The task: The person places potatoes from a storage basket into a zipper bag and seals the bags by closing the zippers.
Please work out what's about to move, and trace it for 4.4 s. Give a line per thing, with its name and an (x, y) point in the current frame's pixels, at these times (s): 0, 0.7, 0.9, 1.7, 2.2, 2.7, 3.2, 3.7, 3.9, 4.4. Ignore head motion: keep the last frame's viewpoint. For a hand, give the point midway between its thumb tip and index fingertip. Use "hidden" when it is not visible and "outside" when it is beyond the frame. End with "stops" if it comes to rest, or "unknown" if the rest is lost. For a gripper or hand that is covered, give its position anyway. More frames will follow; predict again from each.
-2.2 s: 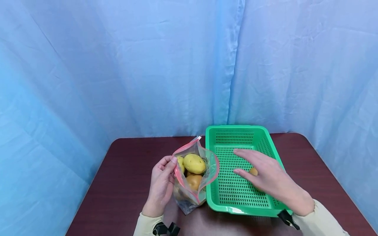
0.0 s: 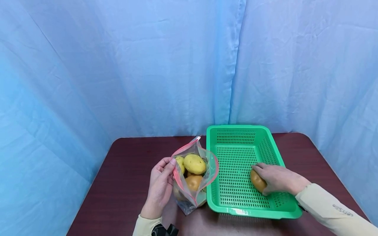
brown potato: (259, 181) (252, 185) (251, 185) (251, 184) (256, 180) (255, 177) (247, 176) (237, 173) (232, 171) (217, 168)
right hand: (259, 180) (252, 181) (252, 184) (250, 183) (255, 178) (255, 176) (247, 175) (237, 172) (232, 169) (219, 167)

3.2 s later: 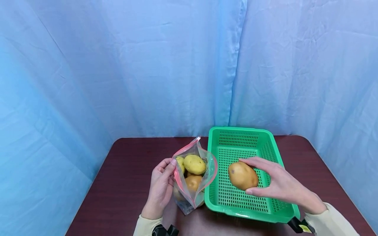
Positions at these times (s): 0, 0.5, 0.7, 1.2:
brown potato: (243, 176) (232, 172) (227, 170) (213, 167)
right hand: (244, 176) (233, 173) (229, 170) (215, 167)

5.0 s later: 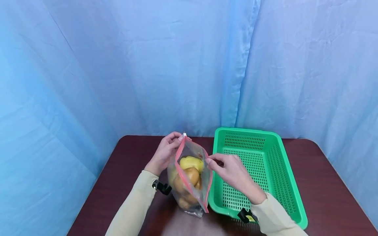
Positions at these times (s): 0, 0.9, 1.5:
yellow potato: (192, 164) (178, 160) (171, 162)
brown potato: (188, 179) (183, 176) (188, 166)
clear zipper bag with pink seal: (189, 178) (181, 171) (182, 168)
left hand: (186, 138) (158, 136) (146, 148)
right hand: (209, 162) (217, 167) (222, 147)

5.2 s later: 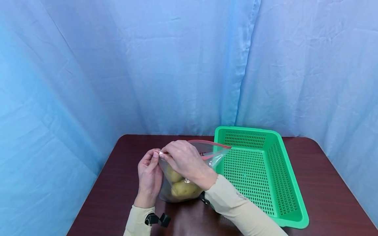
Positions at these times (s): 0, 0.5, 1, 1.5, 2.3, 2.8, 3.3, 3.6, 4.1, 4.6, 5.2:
left hand: (162, 151) (162, 150) (160, 150) (162, 149) (161, 150) (161, 150) (159, 151) (158, 151) (157, 151) (155, 151) (153, 151)
right hand: (165, 154) (171, 153) (175, 154) (177, 154) (180, 155) (184, 158) (188, 159) (190, 159) (194, 160) (196, 160) (199, 161)

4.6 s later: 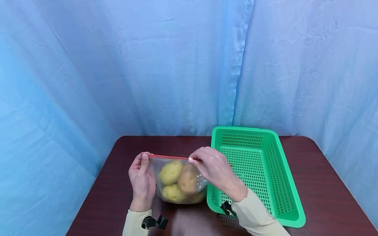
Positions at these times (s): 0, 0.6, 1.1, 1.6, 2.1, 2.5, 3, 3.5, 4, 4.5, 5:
right hand: (193, 161) (196, 161) (198, 161) (201, 161) (203, 161) (204, 162) (207, 162) (211, 162) (214, 163) (217, 163) (221, 163)

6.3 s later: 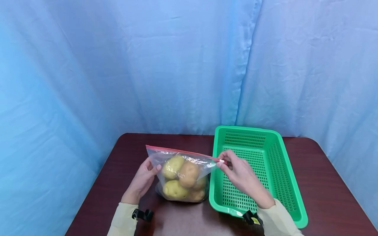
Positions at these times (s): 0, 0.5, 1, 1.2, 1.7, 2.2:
yellow potato: (173, 168) (172, 173) (165, 179) (165, 179) (165, 180) hidden
brown potato: (189, 174) (189, 177) (179, 173) (180, 172) (179, 172) (184, 162)
clear zipper bag with pink seal: (182, 176) (182, 181) (178, 189) (177, 189) (177, 188) (179, 179)
left hand: (166, 158) (169, 161) (160, 160) (153, 158) (181, 173) (181, 157)
right hand: (220, 161) (221, 156) (223, 155) (234, 157) (262, 157) (275, 157)

